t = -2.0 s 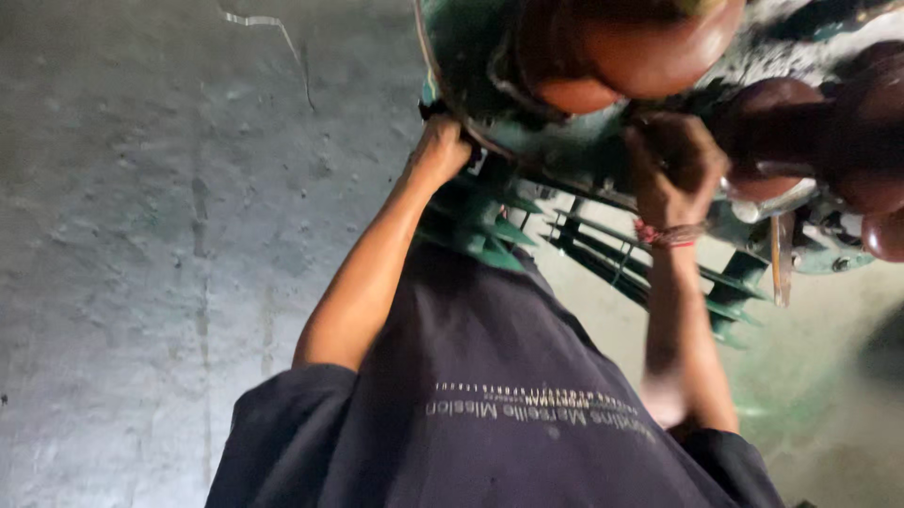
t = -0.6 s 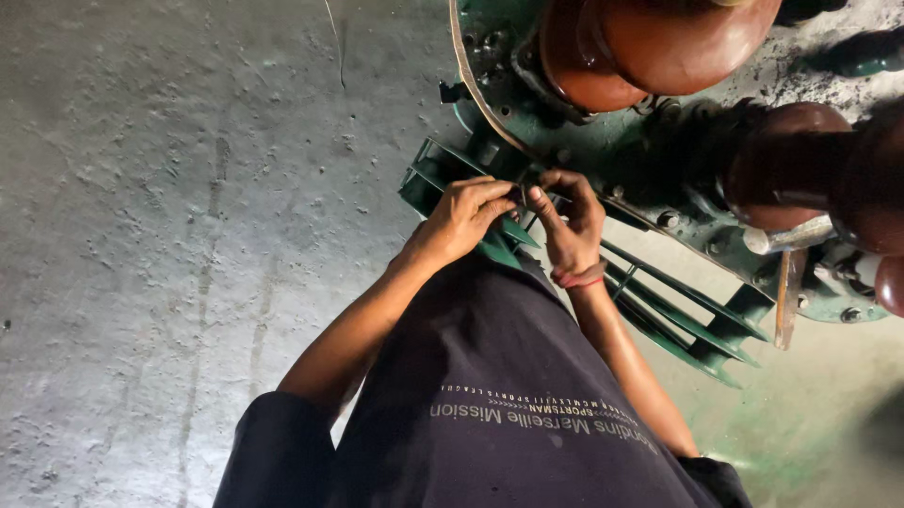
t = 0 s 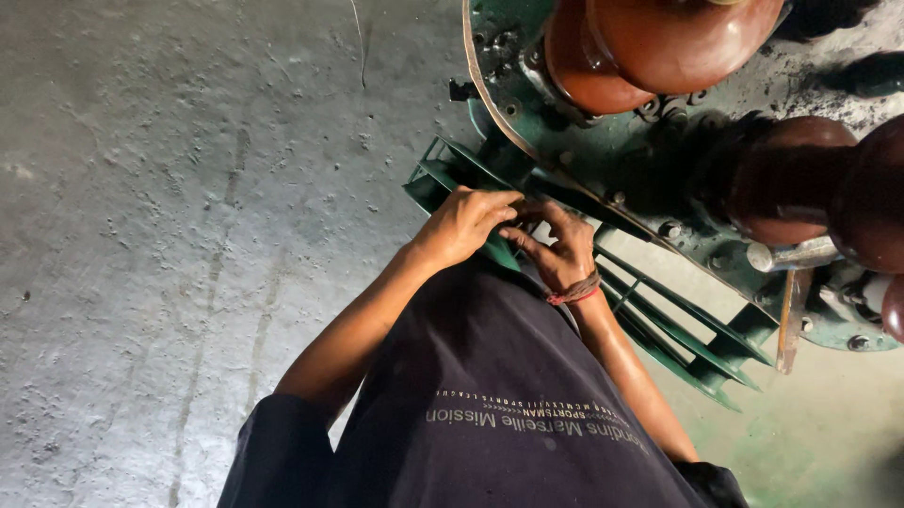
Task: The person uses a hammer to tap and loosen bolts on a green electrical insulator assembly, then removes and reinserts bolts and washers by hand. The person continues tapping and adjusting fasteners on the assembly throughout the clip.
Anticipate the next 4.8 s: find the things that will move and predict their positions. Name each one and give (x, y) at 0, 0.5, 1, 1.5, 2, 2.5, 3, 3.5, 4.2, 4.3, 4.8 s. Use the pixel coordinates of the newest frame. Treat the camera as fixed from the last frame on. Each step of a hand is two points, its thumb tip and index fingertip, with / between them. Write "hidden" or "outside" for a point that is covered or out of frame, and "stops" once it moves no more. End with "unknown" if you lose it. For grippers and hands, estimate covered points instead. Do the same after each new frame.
blue-headed hammer with wooden handle: (795, 285) (795, 285) (795, 285) (795, 285) (795, 285) (795, 285) (757, 340) (512, 153) (500, 119) (496, 131) (528, 156)
left hand: (515, 210)/(520, 199) (515, 215)/(518, 201) (518, 214)/(513, 198) (513, 97)/(508, 102) (530, 116)/(518, 97) (522, 122)/(511, 102) (518, 121)/(510, 106) (512, 116)/(510, 105) (462, 116)/(470, 103) (443, 122)/(446, 113) (439, 53)/(450, 49)
right hand: (507, 233)/(522, 210) (495, 219)/(534, 188) (503, 205)/(532, 154) (564, 235)/(600, 221) (778, 324)/(826, 333) (772, 302)/(808, 304) (739, 348)/(735, 351) (550, 192)/(519, 214) (528, 158)/(504, 181) (526, 160)/(503, 183) (537, 191)/(523, 197)

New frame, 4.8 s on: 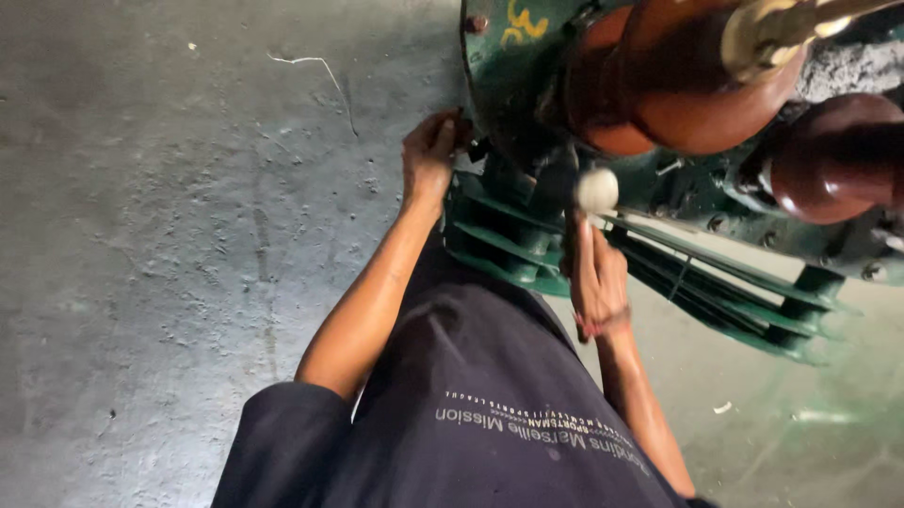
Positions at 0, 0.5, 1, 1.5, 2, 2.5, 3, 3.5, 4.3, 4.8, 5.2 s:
blue-headed hammer with wooden handle: (581, 216) (703, 275) (744, 315) (791, 372) (760, 356) (748, 338) (694, 343) (585, 330) (471, 279) (375, 203) (359, 197)
left hand: (453, 123)/(460, 114) (484, 115)/(474, 98) (704, 232)/(736, 215) (840, 233)/(846, 215) (828, 276)/(846, 267) (695, 151)/(712, 121) (743, 113)/(741, 106) (493, 171)/(493, 152) (523, 58)/(541, 27) (462, 82)/(502, 81) (515, 69)/(528, 60)
right hand: (588, 233)/(571, 236) (620, 300)/(629, 314) (633, 326)/(654, 345) (671, 361)/(682, 374) (657, 354)/(667, 362) (651, 342)/(663, 346) (617, 346)/(631, 352) (536, 347)/(548, 355) (414, 298)/(423, 316) (340, 216)/(325, 236) (326, 204)/(313, 223)

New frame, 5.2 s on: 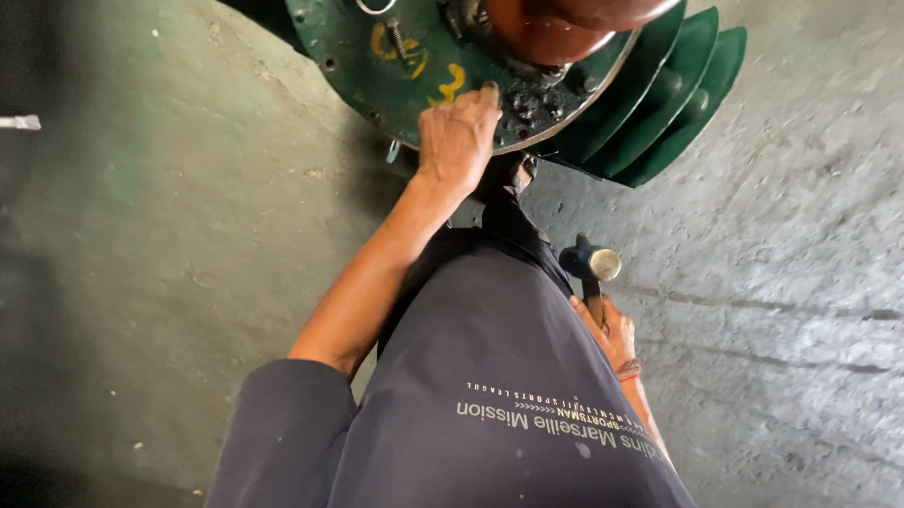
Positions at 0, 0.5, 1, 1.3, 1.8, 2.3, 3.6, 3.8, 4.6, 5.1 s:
blue-headed hammer with wooden handle: (590, 279) (601, 271) (602, 266) (603, 264) (608, 260) (620, 236) (606, 263) (602, 259) (658, 232) (621, 251)
thick dark washer: (489, 92) (522, 130) (523, 132) (525, 133) (482, 109) stops
left hand: (495, 108)/(489, 92) (518, 143)/(517, 115) (523, 141)/(521, 116) (525, 142)/(522, 118) (509, 134)/(515, 113) (522, 149)/(535, 125) outside outside (522, 118)/(508, 109) (519, 141)/(513, 117)
right hand: (575, 301)/(585, 313) (582, 294)/(593, 305) (585, 291)/(594, 299) (585, 289)/(595, 296) (591, 288)/(604, 294) (618, 266)/(633, 267) (598, 289)/(615, 294) (595, 282)/(611, 286) (646, 262)/(665, 266) (608, 279)/(625, 283)

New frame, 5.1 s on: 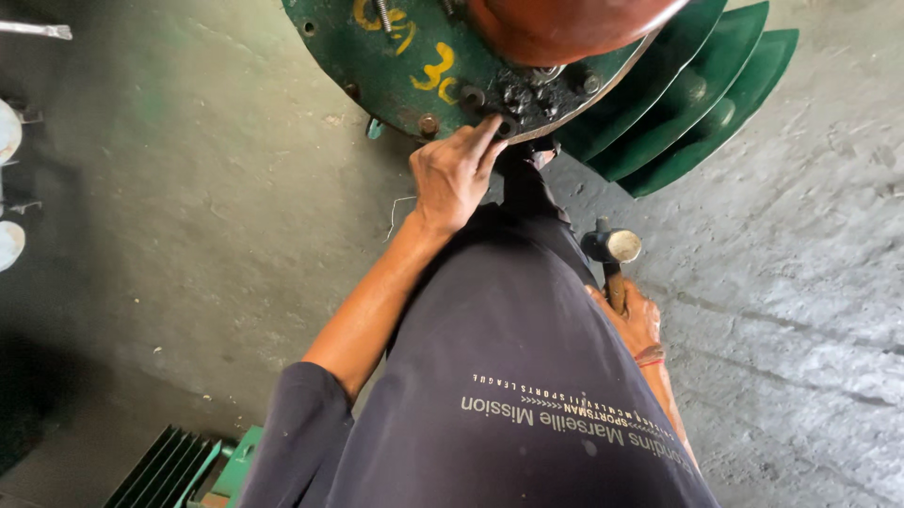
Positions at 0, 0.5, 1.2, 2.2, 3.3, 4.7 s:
blue-headed hammer with wooden handle: (612, 262) (585, 273) (590, 270) (602, 265) (542, 184) (553, 167)
left hand: (504, 140)/(499, 114) (500, 144)/(498, 108) (497, 194)/(499, 183) (512, 134)/(511, 116) (503, 136)/(502, 124) (498, 143)/(500, 126)
right hand: (590, 290)/(610, 295) (565, 296)/(582, 311) (569, 294)/(585, 305) (582, 291)/(601, 304) (552, 196)/(544, 223) (561, 183)/(558, 207)

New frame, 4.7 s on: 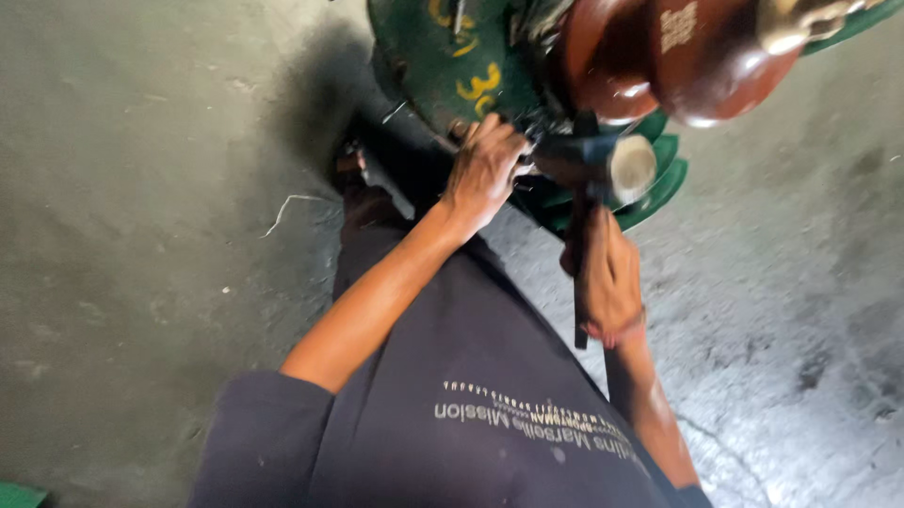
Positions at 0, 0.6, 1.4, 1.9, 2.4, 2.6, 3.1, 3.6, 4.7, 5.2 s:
blue-headed hammer with wooden handle: (589, 200) (615, 210) (619, 210) (593, 196) (571, 197) (628, 199) (632, 227) (563, 195) (599, 238) (591, 201)
left hand: (520, 168)/(530, 154) (528, 162)/(533, 154) (527, 163)/(535, 153) (528, 164)/(532, 152) (481, 209)/(482, 203) (483, 192)/(491, 191) (518, 182)/(532, 167) (511, 174)/(519, 161) (515, 171)/(514, 165) (519, 167)/(515, 147)
right hand: (603, 214)/(575, 235) (628, 234)/(594, 240) (609, 222)/(588, 221) (607, 210)/(578, 228) (579, 214)/(571, 220) (625, 217)/(597, 236) (626, 234)/(594, 250) (583, 222)/(563, 238) (614, 258)/(597, 252) (591, 216)/(584, 219)

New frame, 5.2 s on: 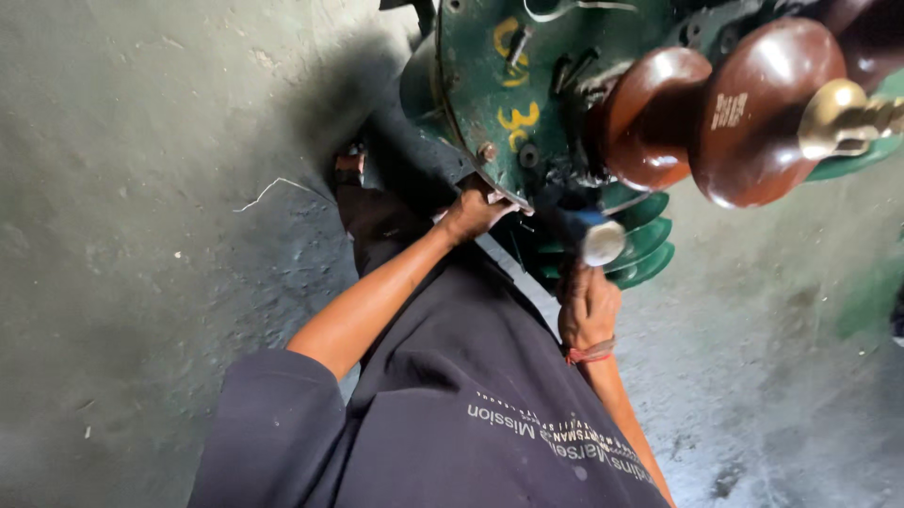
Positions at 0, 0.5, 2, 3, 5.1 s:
blue-headed hammer with wooden handle: (581, 248) (569, 258) (574, 311) (485, 243) (509, 145)
left hand: (517, 201)/(517, 181) (517, 206)/(521, 197) (506, 202)/(512, 177) (533, 44)/(526, 32) unknown
right hand: (579, 263)/(569, 265) (579, 279)/(559, 285) (585, 332)/(568, 330) (466, 273)/(489, 267) (490, 168)/(518, 174)

